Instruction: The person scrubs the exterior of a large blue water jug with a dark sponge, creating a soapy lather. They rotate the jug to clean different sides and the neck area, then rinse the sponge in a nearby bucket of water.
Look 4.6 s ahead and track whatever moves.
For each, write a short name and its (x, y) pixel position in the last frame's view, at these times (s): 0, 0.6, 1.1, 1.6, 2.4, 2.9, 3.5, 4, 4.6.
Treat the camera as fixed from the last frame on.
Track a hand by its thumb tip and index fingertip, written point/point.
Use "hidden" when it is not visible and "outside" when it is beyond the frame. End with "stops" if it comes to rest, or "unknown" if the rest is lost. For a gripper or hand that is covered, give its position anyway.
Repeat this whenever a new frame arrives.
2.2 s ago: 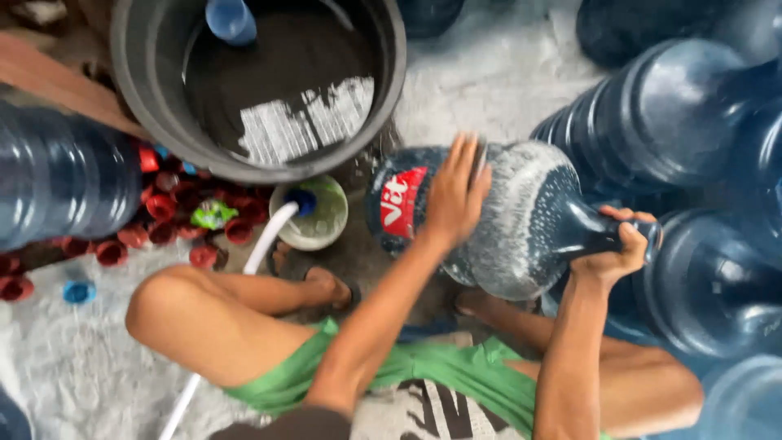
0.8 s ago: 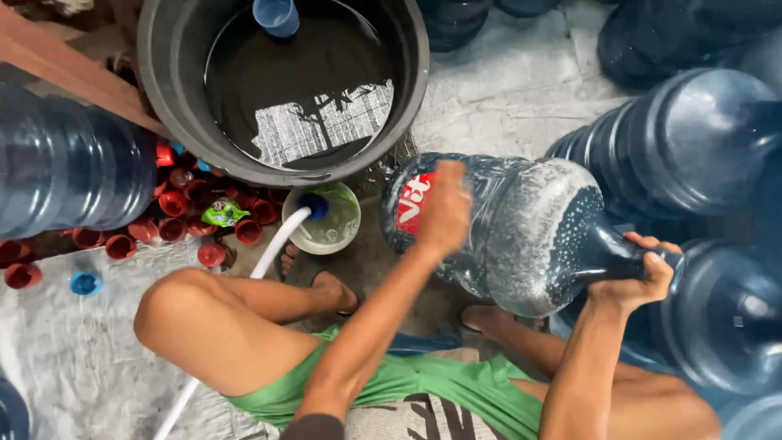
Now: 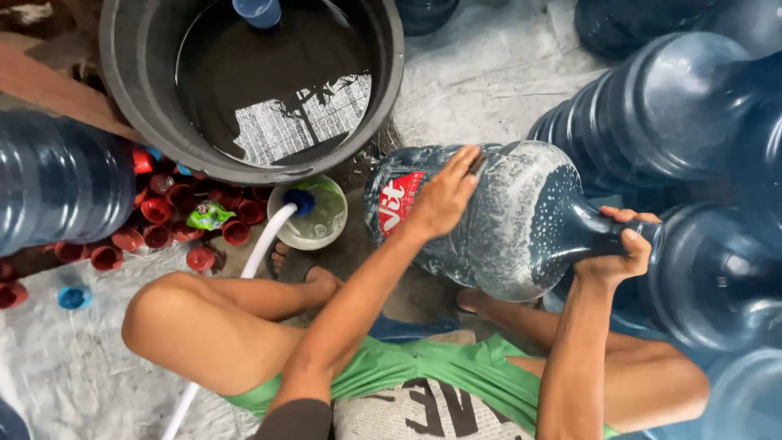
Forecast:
large blue water jug with red label: (491, 218) (492, 218) (490, 219) (485, 226) (490, 230) (491, 222) (482, 222) (481, 219) (488, 199)
dark scrubbing sponge: (474, 165) (473, 139) (472, 173) (414, 172) (431, 221) (468, 176) (510, 135) (505, 132) (487, 232)
left hand: (473, 173)/(478, 147) (472, 149)/(472, 121) (475, 194)/(477, 156) (416, 183)/(417, 156) (438, 232)/(432, 199) (477, 192)/(471, 153) (514, 155)/(521, 116) (511, 155)/(514, 111) (502, 243)/(492, 202)
right hand: (629, 234)/(638, 221) (620, 237)/(632, 224) (625, 242)/(636, 228) (621, 254)/(632, 230) (641, 242)/(648, 241) (642, 228)/(651, 235) (631, 221)/(640, 224) (625, 210)/(636, 210) (641, 194)/(636, 204)

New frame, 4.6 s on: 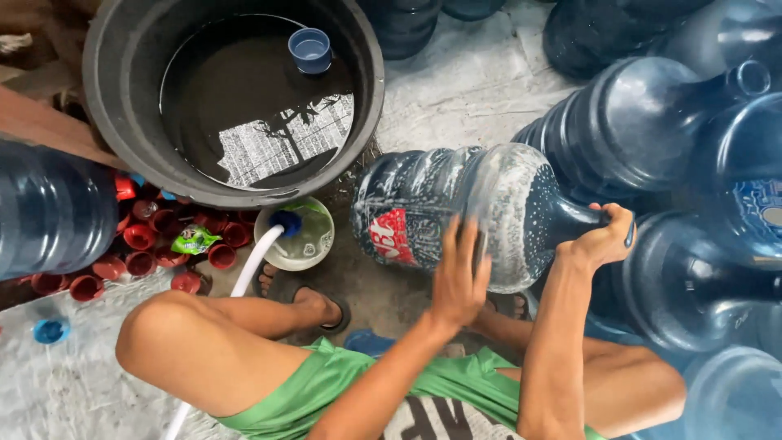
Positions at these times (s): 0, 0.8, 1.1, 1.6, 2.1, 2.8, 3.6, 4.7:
large blue water jug with red label: (474, 214) (475, 212) (475, 222) (471, 226) (469, 226) (474, 223) (451, 230) (464, 199)
dark scrubbing sponge: (474, 247) (450, 238) (459, 187) (459, 199) (487, 214) (468, 171) (349, 223) (311, 242)
left hand: (489, 257)/(478, 218) (463, 252)/(446, 216) (473, 204)/(464, 160) (468, 215)/(462, 167) (495, 247)/(512, 201) (479, 190)/(473, 145) (361, 226)/(340, 202) (315, 239)/(306, 252)
right hand: (615, 206)/(611, 216) (604, 227)/(620, 206) (599, 235)/(613, 230) (585, 241)/(602, 227) (581, 231)/(596, 218) (593, 230)/(605, 225) (579, 218)/(574, 225) (420, 190)/(434, 166)

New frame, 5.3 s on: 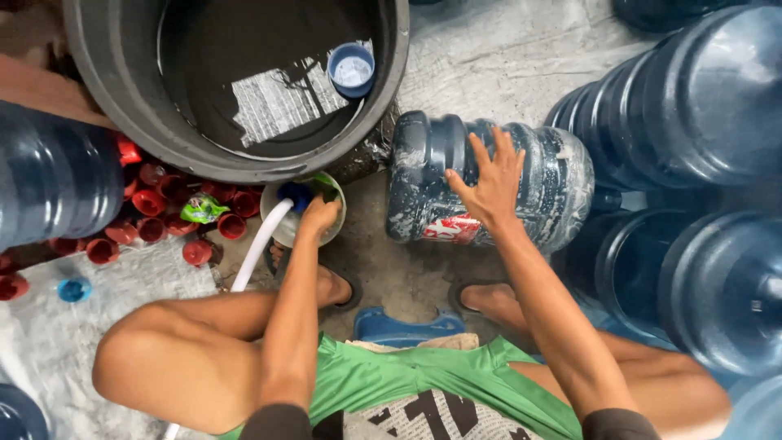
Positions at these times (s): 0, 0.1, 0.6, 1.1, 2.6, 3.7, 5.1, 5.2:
dark scrubbing sponge: (329, 196) (336, 193) (422, 135) (413, 187) hidden (333, 208) (328, 225) (333, 201)
left hand: (336, 205)/(327, 198) (344, 208)/(331, 188) (432, 151)/(426, 109) (429, 206)/(431, 167) (336, 224)/(322, 220) (345, 214)/(326, 220) (337, 211)/(327, 211) (341, 201)/(330, 210)
right hand: (446, 170)/(470, 135) (444, 170)/(469, 137) (452, 180)/(472, 155) (452, 183)/(472, 161) (451, 192)/(470, 168) (453, 194)/(471, 169) stops

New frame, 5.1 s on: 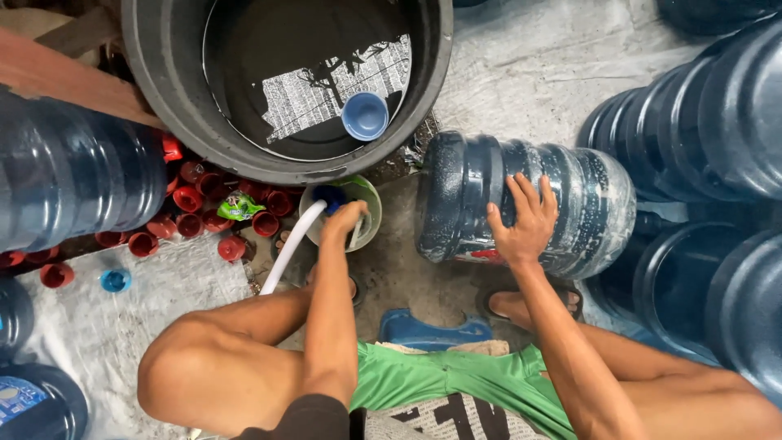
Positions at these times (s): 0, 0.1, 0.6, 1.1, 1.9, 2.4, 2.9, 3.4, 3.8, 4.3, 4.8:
large blue water jug with red label: (528, 204) (528, 204) (528, 204) (528, 204) (528, 204) (528, 204) (528, 204) (528, 204) (528, 204) (535, 206) (546, 207)
dark scrubbing sponge: (358, 226) (362, 202) (360, 216) hidden hidden (363, 204) (363, 205) (363, 205) (363, 205) (460, 182) (459, 149)
left hand: (368, 213)/(357, 212) (370, 203)/(358, 210) (370, 206)/(360, 203) (377, 213)/(366, 216) (377, 219)/(364, 214) (380, 215)/(361, 205) (375, 213)/(366, 215) (381, 213)/(370, 212) (369, 210)/(363, 214) (477, 193)/(480, 162) (465, 160)/(462, 124)
right hand: (488, 203)/(508, 179) (488, 204)/(507, 180) (487, 203)/(507, 179) (488, 202)/(508, 178) (489, 203)/(509, 179) (490, 202)/(509, 178) (489, 203)/(509, 178) (491, 203)/(510, 178) (489, 203)/(508, 177) (487, 191)/(505, 162) (498, 198)/(507, 170)

